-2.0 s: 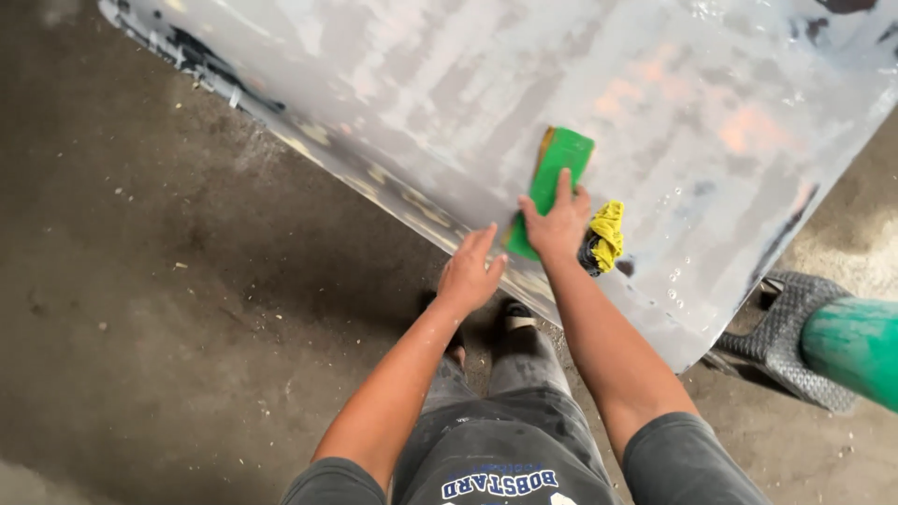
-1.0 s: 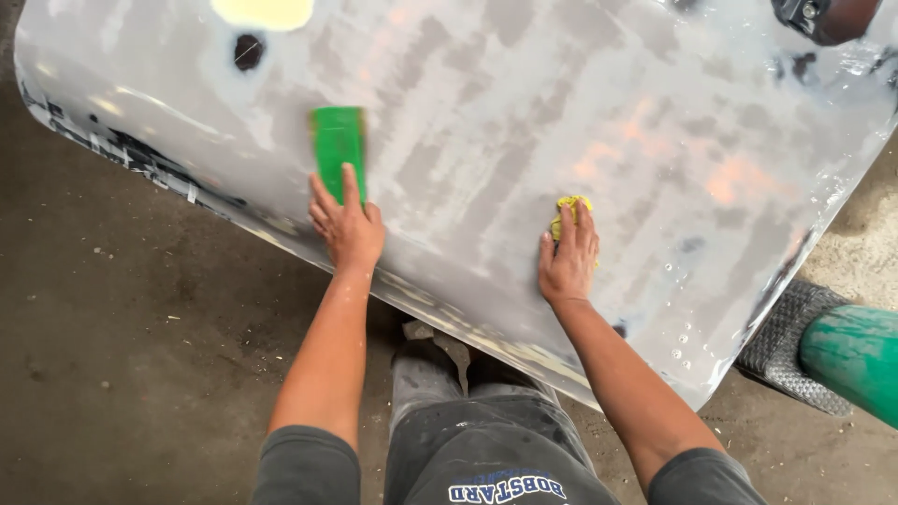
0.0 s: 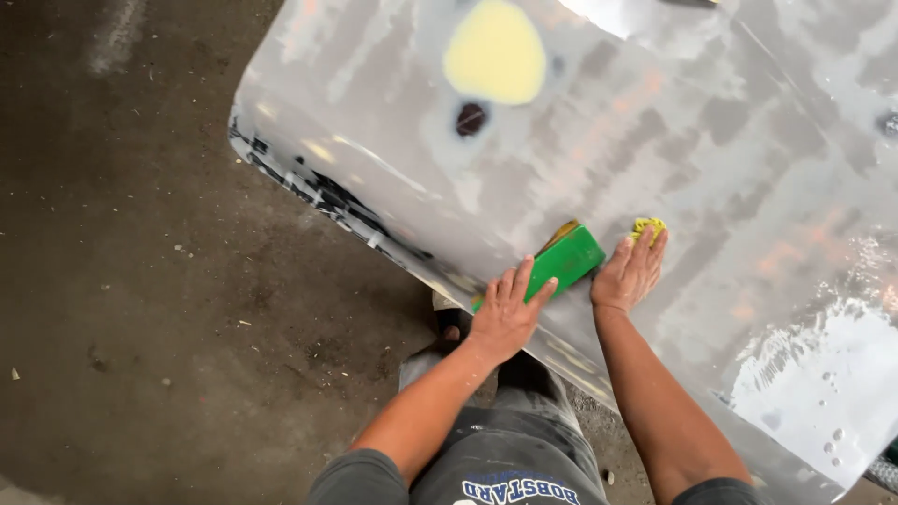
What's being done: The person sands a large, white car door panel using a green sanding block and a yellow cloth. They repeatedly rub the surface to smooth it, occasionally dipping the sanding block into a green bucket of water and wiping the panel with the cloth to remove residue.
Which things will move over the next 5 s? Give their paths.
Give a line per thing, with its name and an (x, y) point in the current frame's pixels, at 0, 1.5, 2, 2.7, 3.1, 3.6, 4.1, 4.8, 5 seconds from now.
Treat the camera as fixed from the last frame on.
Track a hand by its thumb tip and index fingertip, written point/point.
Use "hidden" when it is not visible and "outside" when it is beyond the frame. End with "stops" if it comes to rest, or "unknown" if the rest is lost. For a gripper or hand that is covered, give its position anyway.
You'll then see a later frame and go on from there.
green sanding block: (543, 272) (291, 1) outside outside (358, 143) (377, 179) (370, 150) (433, 218) (359, 130)
yellow cloth: (647, 234) (497, 91) (472, 75) (471, 76) (468, 73) (466, 82) (475, 153) (489, 176) (484, 178)
left hand: (529, 304)/(548, 273) (313, 49)/outside (346, 47)/outside (315, 27)/outside (339, 172)/(363, 141) (352, 201)/(373, 162) (382, 196)/(373, 147) (429, 255)/(438, 220) (358, 167)/(357, 126)
right hand: (625, 241)/(650, 224) (466, 108)/(504, 85) (447, 89)/(480, 68) (446, 93)/(478, 70) (443, 91)/(476, 68) (447, 101)/(474, 75) (465, 187)/(477, 153) (475, 207)/(487, 172) (473, 205)/(487, 172)

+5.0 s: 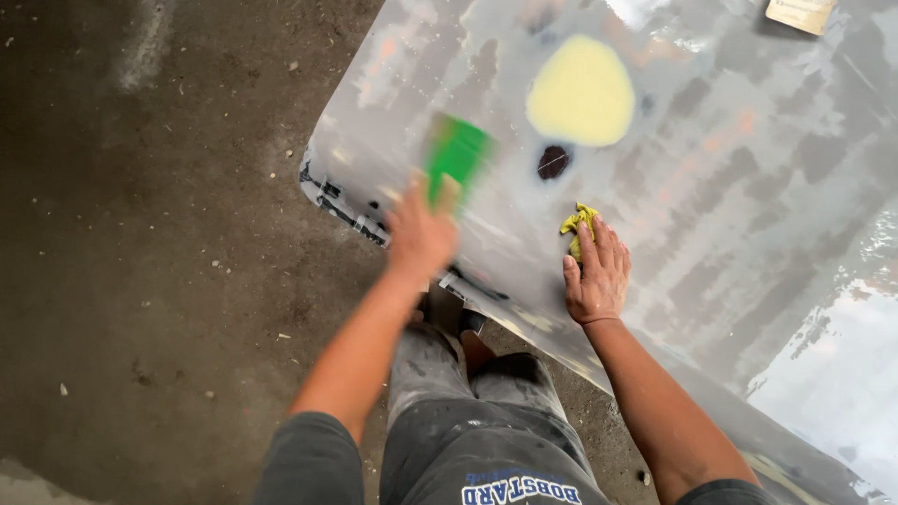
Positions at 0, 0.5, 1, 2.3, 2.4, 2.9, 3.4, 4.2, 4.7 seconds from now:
green sanding block: (445, 180) (510, 235) (506, 219) (512, 221) (495, 177) (558, 219) (443, 91) (302, 158) (395, 16)
yellow cloth: (579, 230) (583, 225) (610, 230) (607, 193) (633, 189) (723, 277) (677, 162) (379, 181) (475, 118)
left hand: (442, 215)/(444, 177) (491, 262)/(514, 232) (486, 249)/(513, 215) (487, 232)/(516, 206) (471, 199)/(502, 171) (528, 244)/(567, 226) (439, 144)/(442, 89) (322, 206)/(300, 159) (399, 76)/(392, 18)
right hand: (566, 257)/(581, 223) (565, 249)/(588, 216) (587, 239)/(626, 224) (583, 214)/(607, 186) (609, 209)/(640, 186) (697, 284)/(734, 285) (643, 182)/(685, 162) (412, 227)/(379, 177) (484, 136)/(492, 100)

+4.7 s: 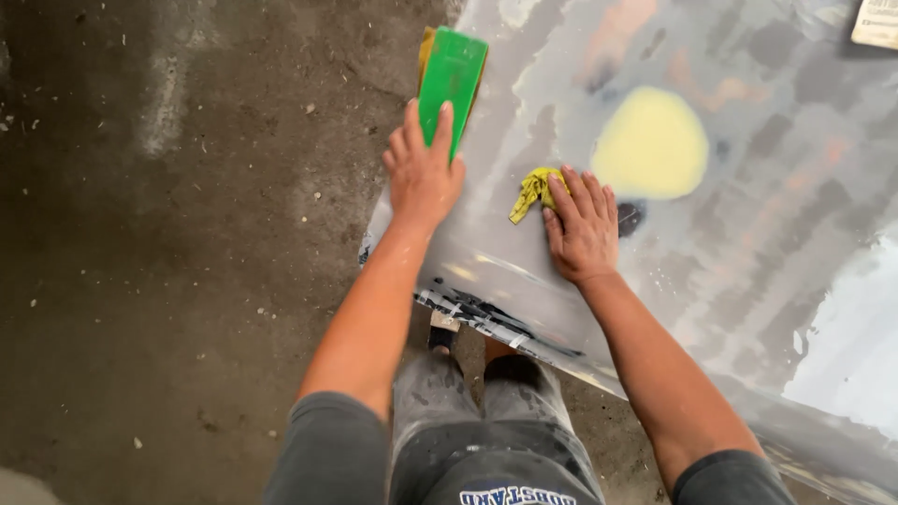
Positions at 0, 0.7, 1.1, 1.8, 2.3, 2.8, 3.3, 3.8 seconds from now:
green sanding block: (446, 102) (473, 10) (418, 141) (420, 155) (402, 174) (456, 27) (435, 74) (380, 203)
yellow cloth: (537, 192) (539, 165) (538, 101) (540, 101) (537, 100) stops
left hand: (454, 158)/(444, 106) (471, 76)/(467, 14) (419, 188)/(420, 136) (416, 201)/(419, 152) (396, 226)/(397, 175) (450, 100)/(449, 35) (436, 135)/(437, 75) (386, 241)/(382, 193)
right hand: (549, 210)/(554, 173) (545, 187)/(550, 148) (537, 122)/(554, 81) stops

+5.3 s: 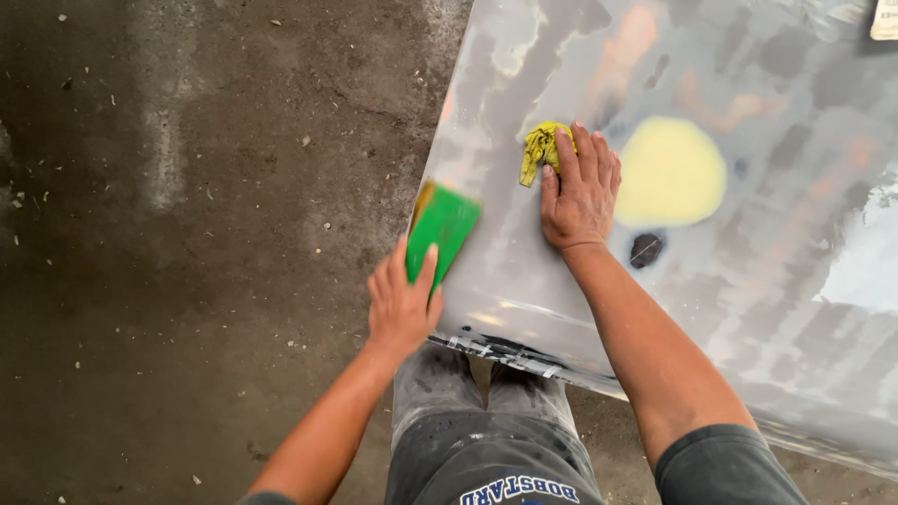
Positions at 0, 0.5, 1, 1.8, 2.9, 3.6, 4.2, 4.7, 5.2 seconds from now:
green sanding block: (434, 245) (434, 202) (502, 46) (447, 258) (517, 309) (716, 379) (641, 354) (767, 407) (804, 432)
yellow cloth: (544, 147) (546, 149) (582, 266) (541, 245) (855, 387) outside outside outside outside
left hand: (435, 293)/(429, 251) (442, 255)/(432, 205) (513, 116)/(504, 56) (474, 291)/(448, 257) (541, 341)/(530, 313) (702, 398)/(733, 393) (642, 374)/(650, 359) (722, 414)/(775, 408) (751, 431)/(814, 432)
right hand: (547, 174)/(558, 132) (550, 172)/(561, 130) (603, 303)/(605, 269) (539, 301)/(540, 266) (847, 409)/(889, 394) outside outside outside outside

